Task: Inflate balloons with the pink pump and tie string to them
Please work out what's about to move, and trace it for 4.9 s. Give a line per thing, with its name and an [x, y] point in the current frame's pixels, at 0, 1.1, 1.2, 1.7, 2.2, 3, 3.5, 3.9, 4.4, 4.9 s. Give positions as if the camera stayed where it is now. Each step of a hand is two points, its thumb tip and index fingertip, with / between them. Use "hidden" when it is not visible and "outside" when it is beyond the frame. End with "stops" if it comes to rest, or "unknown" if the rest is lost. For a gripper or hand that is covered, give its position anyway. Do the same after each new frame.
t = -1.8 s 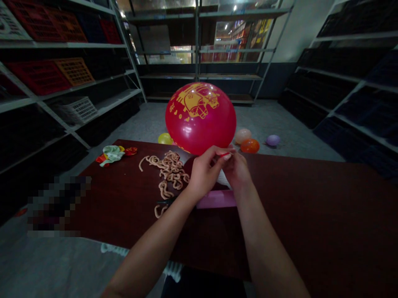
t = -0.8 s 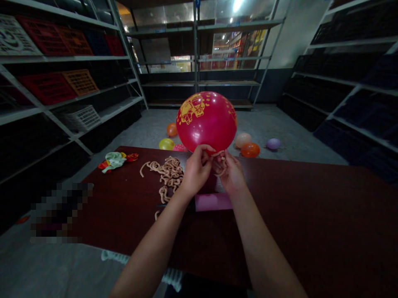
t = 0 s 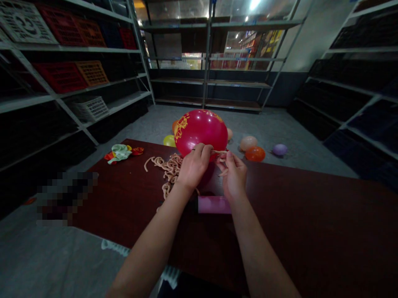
red balloon with gold print: [201, 133] [204, 137] [204, 134] [222, 112] [224, 121] [213, 132] [212, 138] stops
short piece of beige string: [220, 155] [220, 158] [220, 158] [215, 159] [221, 158] [224, 159] [220, 166] [219, 164] [223, 162] [227, 168]
left hand: [211, 154]/[211, 152] [208, 151]/[213, 143] [206, 153]/[214, 143] [198, 145]/[194, 141] [211, 155]/[214, 150] [220, 158]/[220, 155] [219, 162]/[220, 160] [220, 157]/[218, 154] [220, 160]/[225, 156] [217, 164]/[231, 170]
right hand: [228, 150]/[222, 159] [225, 151]/[220, 159] [224, 151]/[219, 158] [220, 152]/[214, 159] [228, 150]/[219, 157] [228, 155]/[227, 160] [221, 159]/[220, 162] [217, 162]/[216, 160] [223, 156]/[220, 158] [225, 155]/[221, 159]

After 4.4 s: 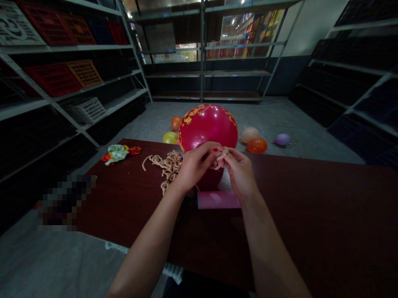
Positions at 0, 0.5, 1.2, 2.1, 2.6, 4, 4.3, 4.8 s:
short piece of beige string: [221, 156] [226, 163] [216, 146] [222, 143] [221, 147] [223, 150] [215, 151] [213, 152]
left hand: [218, 155]/[223, 150] [215, 159]/[230, 164] [215, 152]/[215, 141] [217, 155]/[221, 140] [217, 155]/[220, 149] [217, 155]/[221, 150] [204, 141]/[205, 143] [204, 138]/[204, 142]
right hand: [221, 150]/[218, 153] [223, 149]/[219, 153] [218, 154]/[216, 155] [223, 149]/[220, 151] [223, 152]/[219, 154] [220, 151]/[213, 147] [213, 151]/[210, 152] [211, 153]/[210, 156]

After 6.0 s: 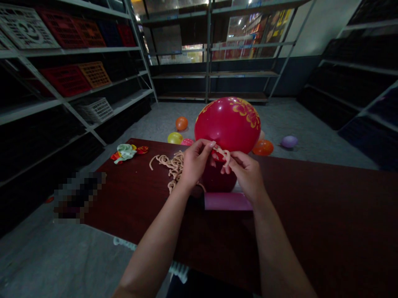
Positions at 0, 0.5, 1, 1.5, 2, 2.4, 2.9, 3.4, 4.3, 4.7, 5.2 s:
red balloon with gold print: [228, 127] [230, 131] [231, 125] [232, 59] [241, 172] stops
short piece of beige string: [224, 156] [224, 155] [225, 154] [220, 99] hidden hidden hidden hidden hidden hidden hidden
pink balloon pump: [223, 201] [223, 201] [223, 201] [223, 201] [223, 201] [218, 201] [216, 200] [219, 200] [217, 217] stops
pale green deflated balloon: hidden hidden hidden hidden hidden hidden [128, 155] [137, 164] [152, 187] [155, 189] [161, 190]
orange deflated balloon: [115, 156] [115, 156] [115, 156] [115, 156] [115, 156] [115, 156] [115, 156] [122, 164] [122, 178] stops
left hand: [216, 141]/[216, 148] [219, 146]/[220, 147] [217, 146]/[217, 146] [221, 119]/[217, 110] [166, 141]/[167, 136] [138, 175]/[142, 166] [129, 166]/[125, 159] [137, 169]/[139, 170] [154, 186]/[154, 185] [160, 188]/[160, 186] [169, 191]/[171, 191]
right hand: [225, 155]/[222, 159] [225, 154]/[223, 158] [228, 156]/[226, 157] [234, 154]/[229, 151] [218, 163]/[213, 161] [205, 208]/[208, 190] [204, 205]/[205, 190] [206, 203]/[206, 190] [200, 218]/[205, 199] stops

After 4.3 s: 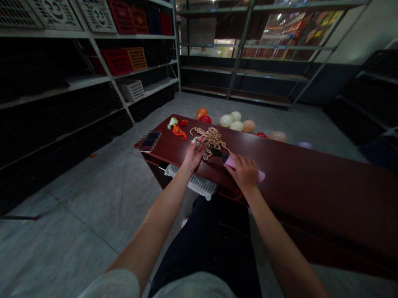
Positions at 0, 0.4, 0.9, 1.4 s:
pale green deflated balloon: [196, 142] [198, 142] [204, 143] [206, 144]
left hand: [197, 141]/[198, 140] [202, 142]/[203, 141] [209, 143]/[210, 144] [214, 143]/[213, 147]

